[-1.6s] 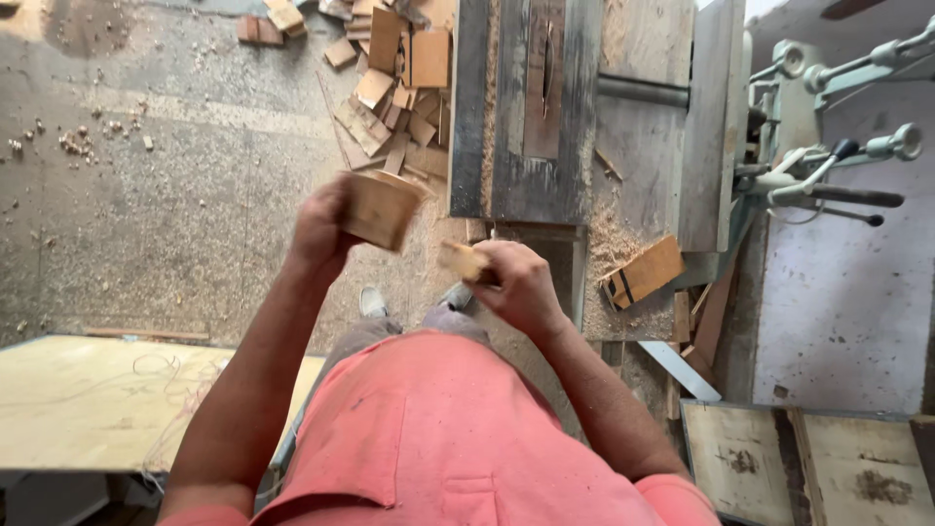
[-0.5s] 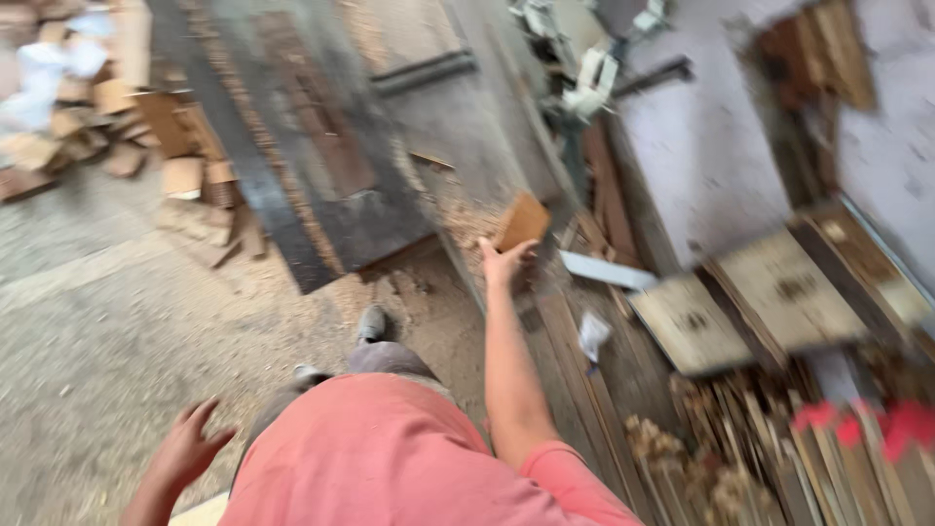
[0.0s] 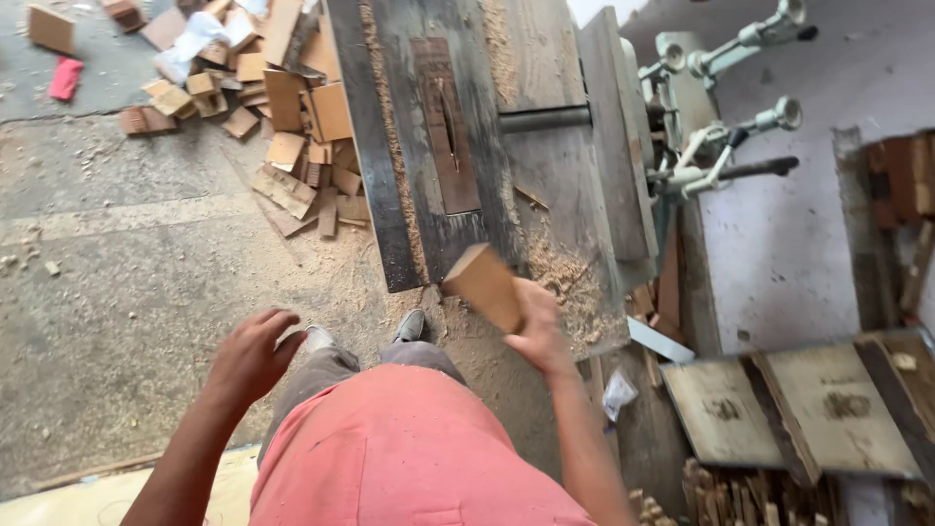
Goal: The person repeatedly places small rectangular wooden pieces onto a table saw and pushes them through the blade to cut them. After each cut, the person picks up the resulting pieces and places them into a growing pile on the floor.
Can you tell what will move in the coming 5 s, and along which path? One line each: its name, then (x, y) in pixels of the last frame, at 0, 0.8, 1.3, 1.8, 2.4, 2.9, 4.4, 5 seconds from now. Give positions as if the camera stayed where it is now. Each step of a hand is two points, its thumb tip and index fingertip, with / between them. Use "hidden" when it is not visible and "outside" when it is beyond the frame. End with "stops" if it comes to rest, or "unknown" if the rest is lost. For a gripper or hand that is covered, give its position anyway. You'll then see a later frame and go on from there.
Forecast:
narrow orange board: (486, 288) (441, 223) (436, 175) (409, 130) (416, 248) (449, 228) (189, 13) hidden
left hand: (305, 334)/(296, 321) (409, 257)/(403, 203) (404, 211)/(394, 157) (396, 166)/(381, 113) (404, 288)/(389, 253) (425, 268)/(417, 219) outside (197, 156)/(174, 130)
right hand: (509, 334)/(519, 279) (479, 250)/(480, 212) (471, 200)/(470, 162) (464, 152)/(464, 113) outside (474, 255)/(472, 226) outside (269, 143)/(285, 132)

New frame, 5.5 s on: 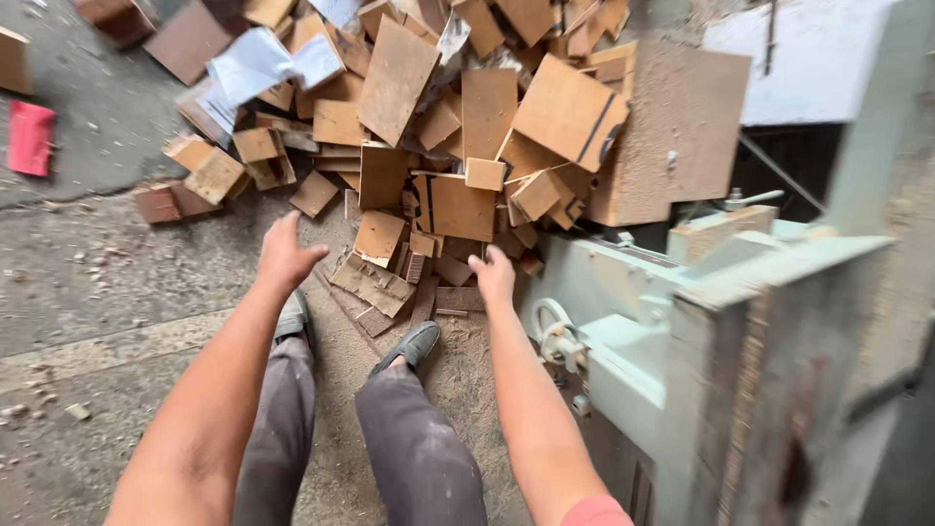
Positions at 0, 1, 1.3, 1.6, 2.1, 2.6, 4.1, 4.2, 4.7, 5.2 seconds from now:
plain rectangular plywood board: (381, 175) (318, 217) (285, 273) (270, 348) outside outside outside outside outside outside
black-marked board with batten: (456, 206) (427, 224) (417, 263) (433, 338) outside outside outside outside outside outside
left hand: (350, 232)/(305, 178) (328, 202)/(314, 192) (262, 258)/(237, 246) (227, 324)/(194, 300) outside outside outside outside outside outside
right hand: (462, 246)/(484, 229) (442, 238)/(451, 239) (452, 298)/(467, 298) (487, 388)/(493, 360) outside outside outside outside outside/(789, 513) outside/(740, 511)

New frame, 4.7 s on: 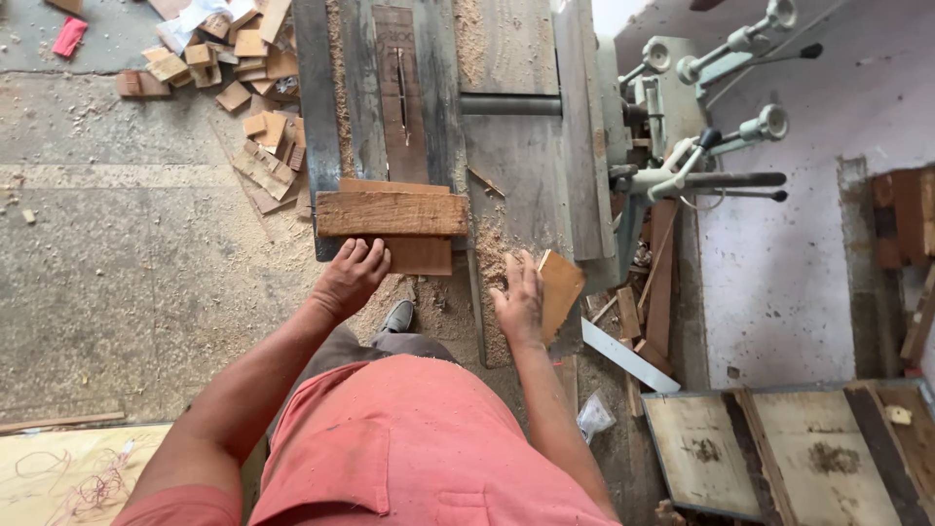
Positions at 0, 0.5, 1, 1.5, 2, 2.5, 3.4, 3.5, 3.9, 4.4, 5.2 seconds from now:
black-marked board with batten: (394, 225) (385, 248) (387, 239) (390, 219) (393, 194) (393, 166) (395, 132) (395, 129) (393, 110) (390, 83) (382, 3)
left hand: (378, 266)/(388, 242) (375, 207)/(379, 206) (375, 238)/(374, 206) (374, 251)/(386, 224) (384, 243)/(387, 201) (375, 220)/(382, 172) (379, 190)/(383, 145) (378, 186)/(383, 142) (377, 169)/(382, 122) (375, 138)/(382, 93) (378, 44)/(376, 19)
right hand: (492, 291)/(510, 253) (449, 263)/(453, 233) (444, 263)/(459, 235) (450, 246)/(465, 213) (440, 235)/(436, 207) (435, 211)/(434, 182) (441, 182)/(438, 153) (440, 178)/(437, 150) (439, 162)/(436, 132) (438, 137)/(433, 106) (435, 66)/(431, 31)

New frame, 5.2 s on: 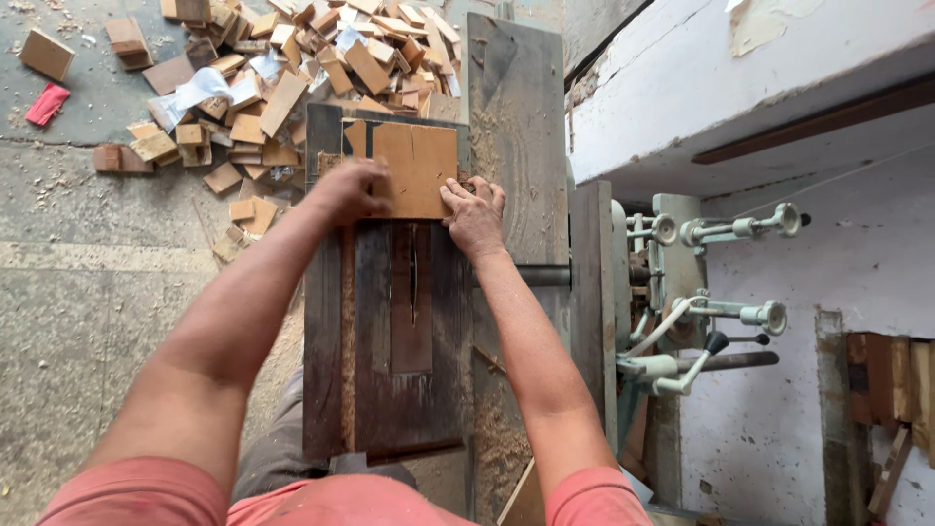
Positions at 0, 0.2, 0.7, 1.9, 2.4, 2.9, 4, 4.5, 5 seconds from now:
black-marked board with batten: (400, 169) (400, 171) (398, 180) (282, 166) (277, 358) (375, 430) (408, 389) (411, 372) (411, 354)
left hand: (393, 212)/(393, 181) (369, 162)/(306, 104) (374, 200)/(328, 146) (268, 191)/(253, 176) (234, 357)/(217, 340) (311, 426)/(296, 408) (371, 423)/(364, 360) (368, 373)/(384, 327) (374, 375)/(377, 322)
right hand: (445, 220)/(445, 188) (450, 196)/(466, 161) (434, 195)/(462, 178) (417, 163)/(429, 160) (368, 374)/(385, 284) (421, 457)/(436, 403) (439, 411)/(454, 386) (433, 390)/(446, 341) (435, 363)/(438, 315)

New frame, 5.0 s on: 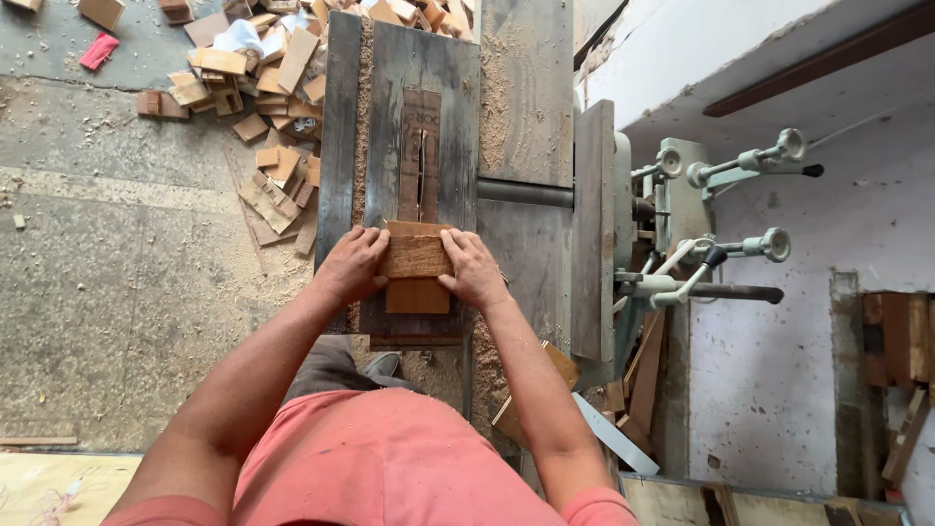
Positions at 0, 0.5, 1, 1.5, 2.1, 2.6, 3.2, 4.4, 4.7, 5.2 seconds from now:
black-marked board with batten: (418, 264) (419, 236) (421, 210) (423, 187) (427, 132) (423, 8) outside outside outside outside
plywood strip with block attached: hidden hidden hidden hidden hidden hidden (394, 58) outside (191, 46) outside
left hand: (382, 281)/(387, 229) (383, 253)/(388, 197) (383, 225)/(389, 172) (388, 201)/(394, 150) (396, 140)/(400, 90) (383, 16)/outside (321, 35)/(314, 19) outside outside outside
right hand: (441, 277)/(445, 229) (442, 248)/(446, 200) (445, 223)/(447, 175) (449, 202)/(450, 155) (453, 149)/(455, 103) (460, 33)/outside (372, 43)/(403, 19) outside (180, 33)/outside outside

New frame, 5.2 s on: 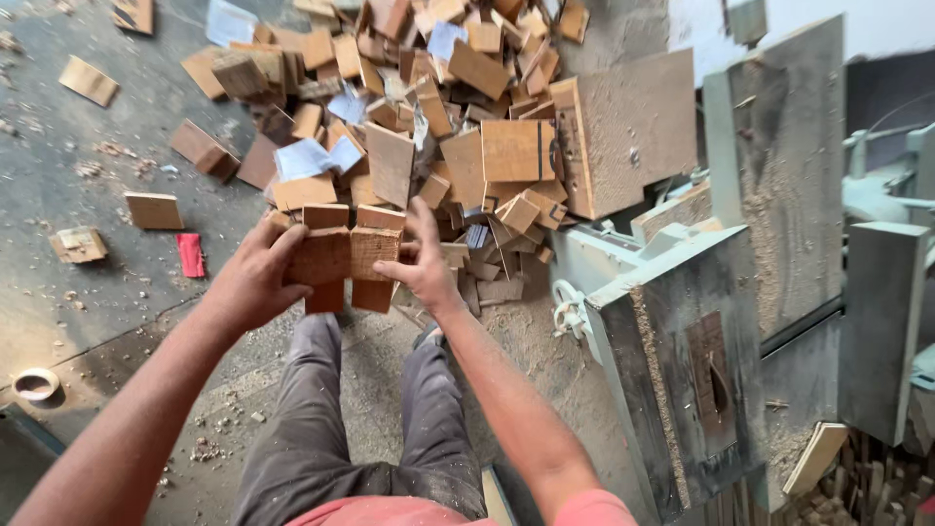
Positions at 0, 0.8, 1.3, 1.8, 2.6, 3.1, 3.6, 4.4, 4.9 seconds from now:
black-marked board with batten: (321, 257) (359, 228) (373, 224) (366, 236) (363, 187) hidden hidden hidden hidden
plywood strip with block attached: (375, 257) (402, 228) (415, 222) (399, 221) (400, 183) (373, 137) (342, 86) (342, 86) hidden
wide board with black stripe: (517, 150) (517, 150) (517, 150) (517, 150) (517, 150) (522, 153) (475, 271) (419, 239) (351, 188)
dull brown plywood panel: (463, 165) (463, 165) (463, 165) (463, 165) (463, 165) (463, 165) (476, 173) (501, 162) (501, 162)
orange board with black corner mark: hidden hidden hidden hidden hidden (510, 164) (510, 164) (510, 164) (500, 193)
left hand: (313, 293)/(315, 221) (370, 217)/(363, 213) (384, 220)/(371, 212) (374, 211)/(382, 225) (375, 174)/(368, 172) (397, 162)/(389, 123) (482, 153)/(488, 103) (405, 236)/(406, 222) (340, 207)/(327, 182)
right hand: (376, 274)/(402, 209) (395, 212)/(408, 190) (404, 209)/(416, 190) (381, 245)/(381, 238) (420, 214)/(426, 181) (520, 164)/(568, 146) (489, 291)/(498, 286) (428, 249)/(442, 238) (507, 191)/(503, 188)

